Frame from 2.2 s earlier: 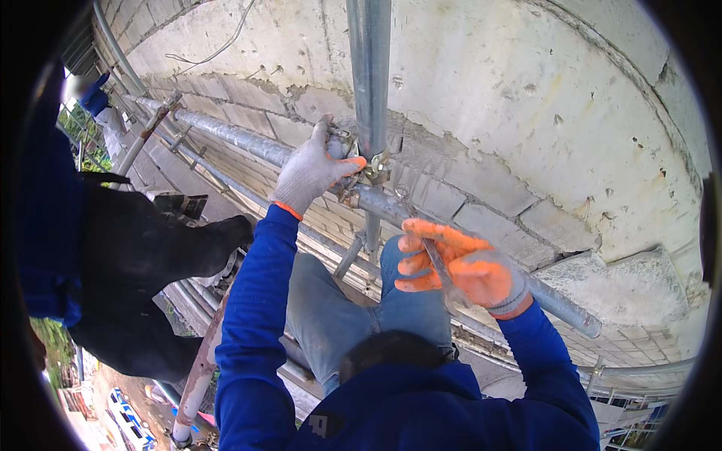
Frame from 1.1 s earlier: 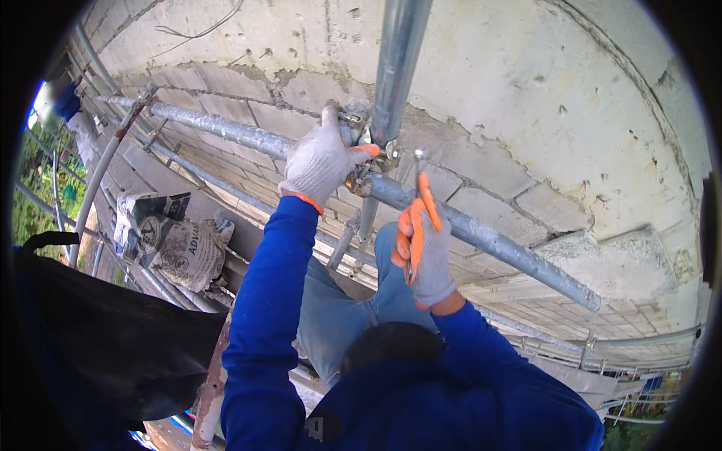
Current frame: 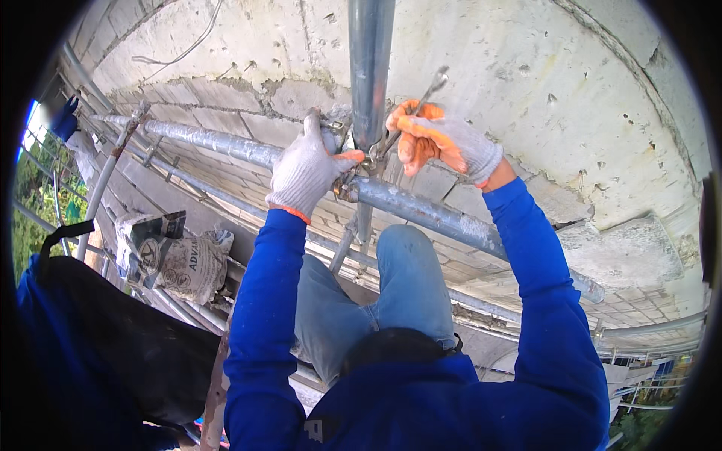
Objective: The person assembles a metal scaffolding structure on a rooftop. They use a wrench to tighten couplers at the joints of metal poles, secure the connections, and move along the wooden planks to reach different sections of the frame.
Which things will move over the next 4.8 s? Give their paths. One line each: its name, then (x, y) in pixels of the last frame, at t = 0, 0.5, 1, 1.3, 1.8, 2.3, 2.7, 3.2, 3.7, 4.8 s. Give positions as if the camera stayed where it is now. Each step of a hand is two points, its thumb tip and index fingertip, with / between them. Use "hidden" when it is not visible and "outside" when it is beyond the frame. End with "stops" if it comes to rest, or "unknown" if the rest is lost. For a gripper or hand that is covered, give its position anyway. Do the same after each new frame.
silver metal wrench: (412, 115) (401, 114) (413, 194) (389, 199) (433, 128) (404, 201) (393, 209) (394, 157) (397, 117) (438, 224)
left hand: (361, 156)/(307, 114) (357, 155)/(304, 113) (362, 150)/(310, 111) (363, 149)/(318, 125) (366, 151)/(318, 120) (364, 151)/(313, 113) (360, 156)/(306, 116) (362, 153)/(310, 118) (359, 154)/(308, 117) (359, 155)/(304, 113)
right hand: (405, 120)/(392, 126) (393, 108)/(386, 121) (410, 193)/(403, 178) (390, 191)/(373, 180) (428, 118)/(419, 122) (408, 205)/(394, 189) (401, 214)/(392, 200) (386, 181)/(380, 175) (393, 106)/(387, 118) (425, 213)/(412, 216)

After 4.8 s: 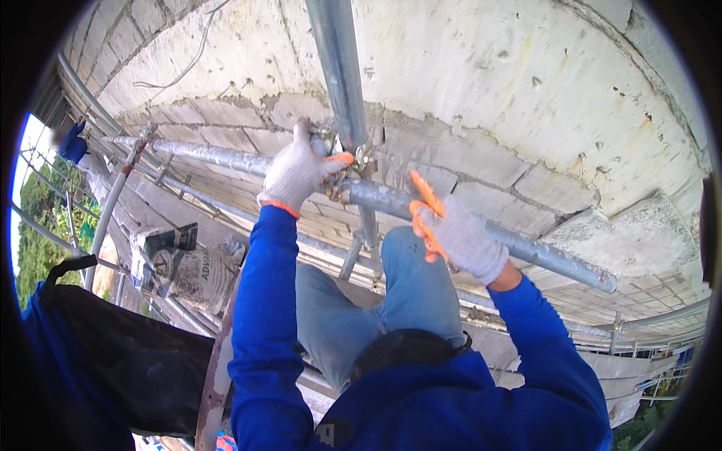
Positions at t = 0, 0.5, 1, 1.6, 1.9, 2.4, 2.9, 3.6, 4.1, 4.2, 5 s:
silver metal wrench: (429, 216) (441, 169) (454, 197) (414, 322) (421, 241) (353, 222) (339, 228) (361, 131) (348, 224) (346, 228) (376, 177)
left hand: (351, 157)/(297, 121) (341, 154)/(300, 123) (328, 169)/(298, 143) (400, 263)/(393, 252) (394, 204)/(383, 189) (304, 100)/(309, 99) (350, 163)/(355, 178) (357, 170)/(362, 184) (355, 170)/(359, 183) stops
right hand: (414, 206)/(404, 212) (432, 184)/(416, 171) (426, 254)/(427, 195) (426, 364)/(389, 316) (444, 279)/(441, 228) (355, 232)/(341, 237) (345, 229)/(331, 236) (386, 125)/(382, 127) (349, 227)/(328, 233) (351, 231)/(330, 238) (363, 174)/(343, 182)

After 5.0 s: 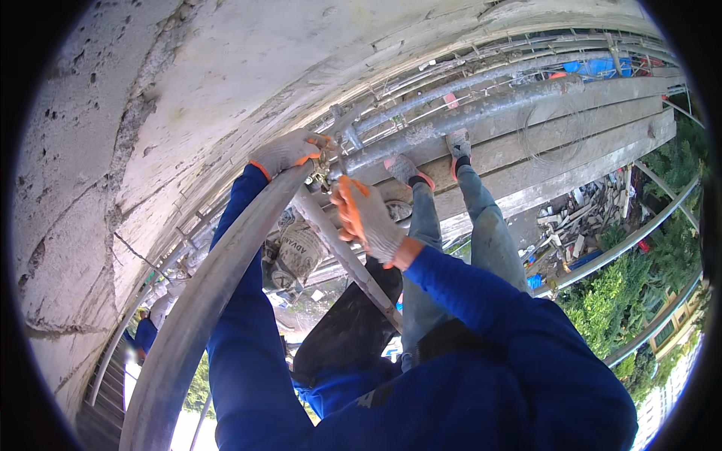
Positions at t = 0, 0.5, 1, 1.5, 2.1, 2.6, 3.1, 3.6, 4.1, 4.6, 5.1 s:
silver metal wrench: (344, 175) (349, 182) (303, 203) (316, 201) (331, 198) (351, 180) (351, 178) (353, 177) (314, 203) (354, 182) (352, 184)
right hand: (338, 185)/(336, 203) (355, 186)/(357, 201) (306, 180)/(291, 193) (356, 190)/(362, 189) (336, 184)/(331, 198) (354, 190)/(363, 188) (335, 186)/(334, 198) (357, 188)/(364, 185) (318, 180)/(311, 194) (356, 192)/(365, 192) (362, 197)/(366, 197)

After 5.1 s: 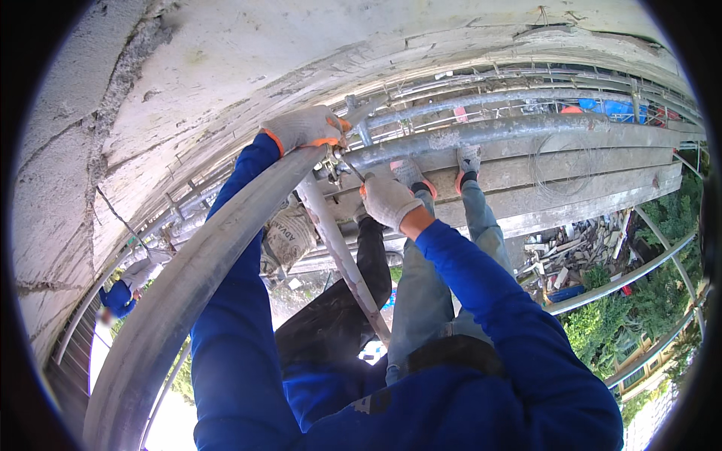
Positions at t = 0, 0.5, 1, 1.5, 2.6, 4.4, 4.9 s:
silver metal wrench: (361, 178) (337, 199) (369, 174) (363, 177) (368, 176) (362, 179) (350, 202)
left hand: (339, 147)/(340, 147) (337, 145)/(342, 145) (323, 111)/(329, 102) (323, 190)/(284, 188) (327, 189)/(292, 184) (326, 184)/(301, 187) (328, 183)/(317, 186)
right hand: (369, 193)/(372, 194) (334, 171)/(330, 178) (367, 185)/(374, 185) (364, 192)/(371, 187) (365, 189)/(374, 195) (362, 186)/(371, 188) (352, 192)/(342, 204)

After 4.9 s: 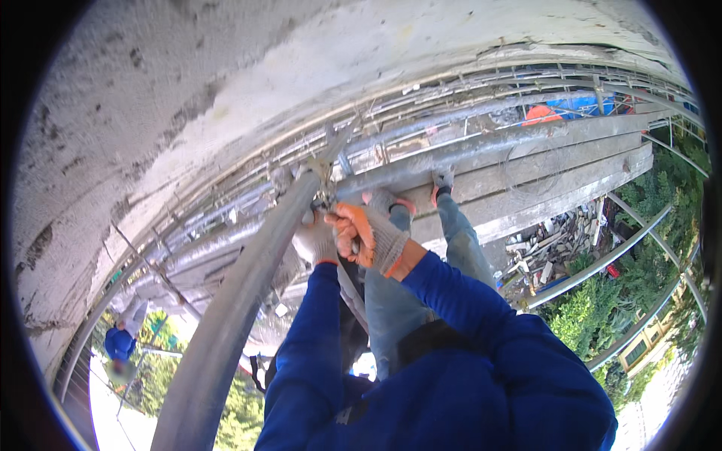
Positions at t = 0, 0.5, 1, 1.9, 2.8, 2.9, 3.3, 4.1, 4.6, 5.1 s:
silver metal wrench: (342, 227) (356, 207) (354, 202) hidden (359, 217) (359, 219) (354, 208) (355, 200) (353, 203) (352, 224)
left hand: (318, 210)/(307, 214) (316, 211)/(294, 215) (319, 211)/(297, 215) (305, 211)/(293, 206) (313, 211)/(287, 214) (314, 211)/(289, 215) (317, 211)/(300, 219) (319, 212)/(304, 220) stops
right hand: (343, 218)/(335, 229) (356, 219)/(366, 225) (352, 213)/(359, 210) (345, 209)/(333, 217) (356, 231)/(357, 242) (357, 228)/(358, 240) (357, 221)/(367, 222) (357, 212)/(361, 206) (355, 212)/(358, 218) (358, 218)/(353, 221)

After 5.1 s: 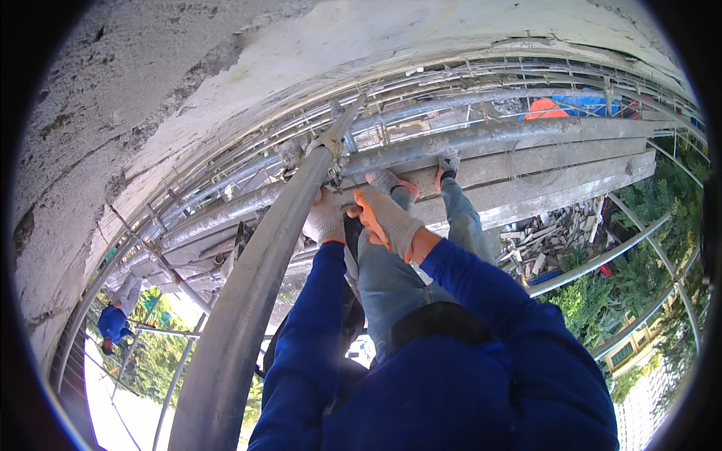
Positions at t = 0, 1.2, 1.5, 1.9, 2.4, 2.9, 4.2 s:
silver metal wrench: (359, 205) (354, 187) hidden hidden hidden hidden hidden
left hand: (327, 188)/(309, 195) (322, 188)/(302, 196) (325, 186)/(305, 194) (319, 181)/(294, 183) (307, 189)/(289, 174) (362, 171)/(365, 156) (344, 176)/(339, 159)
right hand: (366, 199)/(359, 202) (354, 197)/(360, 201) (348, 194)/(354, 195) (340, 179)/(346, 187) (344, 186)/(342, 183) (349, 196)/(353, 185) (440, 259)/(434, 252)

